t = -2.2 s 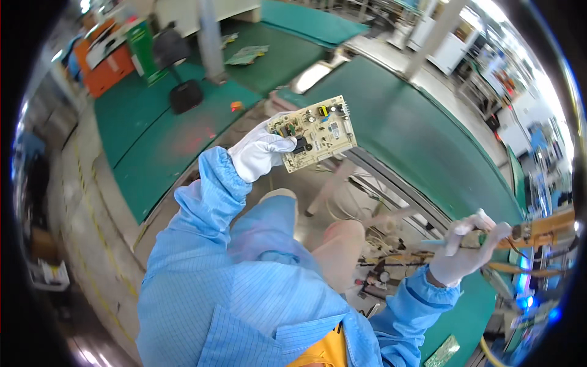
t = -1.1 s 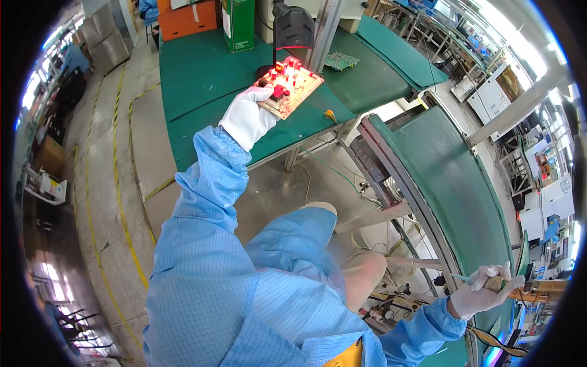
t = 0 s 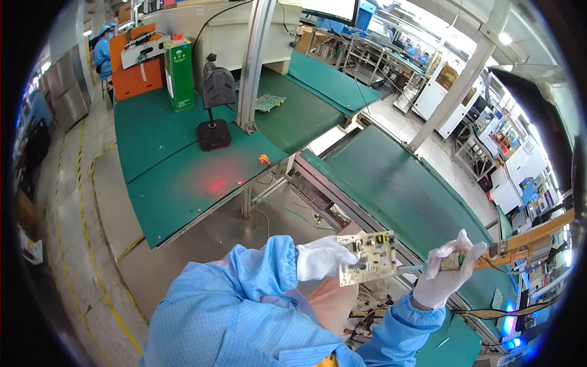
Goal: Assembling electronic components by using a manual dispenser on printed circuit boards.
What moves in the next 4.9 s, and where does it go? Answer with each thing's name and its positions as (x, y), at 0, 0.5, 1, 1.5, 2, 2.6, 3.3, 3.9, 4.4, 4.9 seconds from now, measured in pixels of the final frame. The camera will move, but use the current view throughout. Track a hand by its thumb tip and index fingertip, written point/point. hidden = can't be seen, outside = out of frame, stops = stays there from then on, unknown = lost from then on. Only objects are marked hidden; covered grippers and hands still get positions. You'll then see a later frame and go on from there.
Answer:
cream printed circuit board: (367, 258) (378, 277) (378, 287) (377, 288) (368, 284) (365, 288) (365, 286) (361, 280) (361, 277) (357, 274)
glue dispenser gun with blue nozzle: (455, 261) (451, 265) (452, 265) (451, 266) (452, 266) (454, 266) (453, 269) (455, 273) stops
left hand: (353, 259)/(366, 250) (373, 279)/(387, 262) (372, 291)/(379, 278) (375, 292)/(381, 278) (364, 283)/(370, 278) (364, 286)/(370, 279) (364, 278)/(367, 275) (359, 271)/(364, 269) (358, 266)/(367, 263) (350, 262)/(360, 262)
right hand: (479, 250)/(461, 232) (476, 254)/(459, 233) (479, 260)/(457, 233) (481, 265)/(454, 242) unknown

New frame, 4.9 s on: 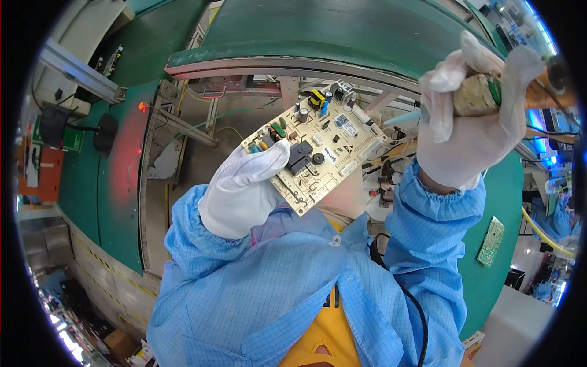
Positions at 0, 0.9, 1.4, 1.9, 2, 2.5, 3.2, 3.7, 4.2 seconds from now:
cream printed circuit board: (315, 148) (157, 35) (131, 51) stops
cream printed circuit board: (491, 242) (491, 242) (491, 242) (491, 242) (488, 250) (501, 212) (220, 130) (115, 158) (110, 144)
glue dispenser gun with blue nozzle: (480, 95) (502, 112) (506, 132) (516, 249) (517, 270) (518, 268) (499, 169) (472, 82) (475, 71)
left hand: (277, 150)/(302, 132) (159, 50)/(152, 34) (365, 39)/(369, 15) (495, 247)/(508, 217) (490, 263)/(510, 235) (497, 220)/(506, 210) (204, 177)/(201, 122) (107, 186)/(108, 165) (101, 170)/(102, 153)
right hand: (501, 87)/(473, 30) (531, 103)/(494, 77) (494, 116)/(481, 99) (515, 261)/(504, 240) (513, 286)/(509, 259) (506, 281)/(509, 269) (504, 147)/(487, 130) (491, 53)/(452, 31) (504, 44)/(450, 23)

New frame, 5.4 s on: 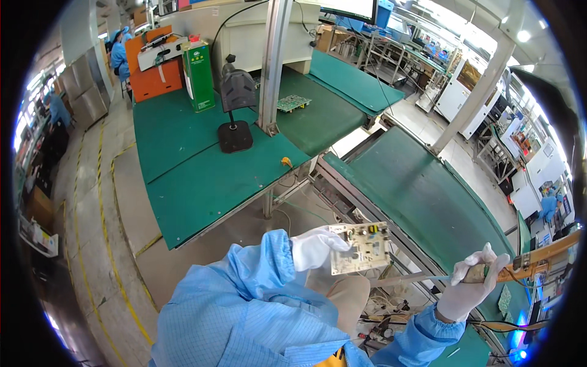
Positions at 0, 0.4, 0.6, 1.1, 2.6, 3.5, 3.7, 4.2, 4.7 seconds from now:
cream printed circuit board: (359, 248) (387, 275) (394, 278) (399, 293) (400, 293) (398, 287) (399, 286) (397, 280) (395, 280)
glue dispenser gun with blue nozzle: (477, 273) (476, 282) (470, 269) (465, 275) (469, 276) (467, 271) (466, 272) (466, 272) (462, 278)
left hand: (344, 248)/(356, 241) (370, 272)/(385, 264) (384, 280)/(401, 266) (393, 298)/(400, 284) (387, 291)/(390, 280) (381, 283)/(384, 276) (381, 289)/(387, 277) (374, 272)/(380, 271) (367, 265)/(376, 267)
right hand: (503, 262)/(487, 245) (492, 271)/(481, 255) (466, 254)/(476, 240) (495, 271)/(477, 243) (468, 260)/(474, 246) (497, 277)/(480, 251) (496, 270)/(478, 245) (495, 282)/(477, 253) (497, 277)/(479, 248)

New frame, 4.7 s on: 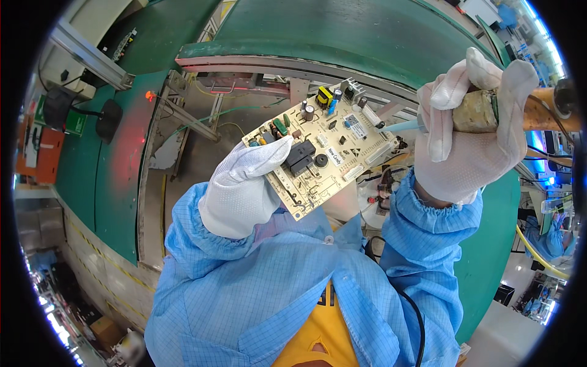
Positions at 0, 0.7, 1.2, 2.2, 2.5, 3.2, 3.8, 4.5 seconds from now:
cream printed circuit board: (320, 149) (130, 91) (136, 27) (134, 41) stops
cream printed circuit board: hidden hidden hidden hidden (511, 95) (485, 99) (483, 80) (410, 65)
glue dispenser gun with blue nozzle: (479, 111) (490, 109) (489, 98) (518, 185) (506, 193) stops
left hand: (281, 139)/(304, 132) (233, 64)/(252, 38) (164, 26)/(152, 26) (376, 56)/(369, 35) (361, 46)/(350, 23) (366, 48)/(349, 33) (377, 49)/(363, 33) (395, 63)/(400, 50)
right hand: (530, 90)/(462, 26) (480, 88)/(486, 70) (495, 79)/(496, 63) (506, 166)/(497, 154) (504, 133)/(487, 112) (490, 122)/(497, 105) (490, 93)/(490, 80) (433, 48)/(431, 41)

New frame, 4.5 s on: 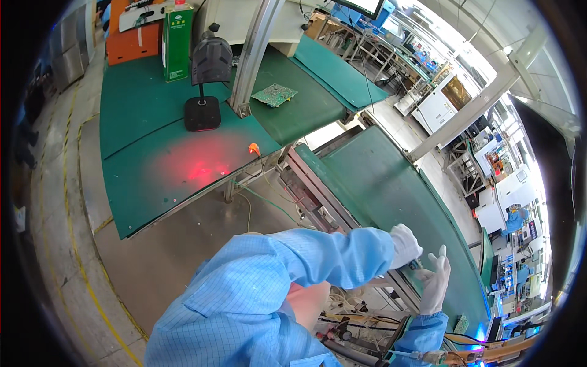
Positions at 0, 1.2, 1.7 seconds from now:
cream printed circuit board: (414, 263) (376, 161) (361, 166)
left hand: (405, 257)/(413, 250) (368, 167)/(376, 159) (348, 161)/(359, 161)
right hand: (435, 262)/(437, 254) (422, 290)/(430, 284) (422, 283)/(428, 280)

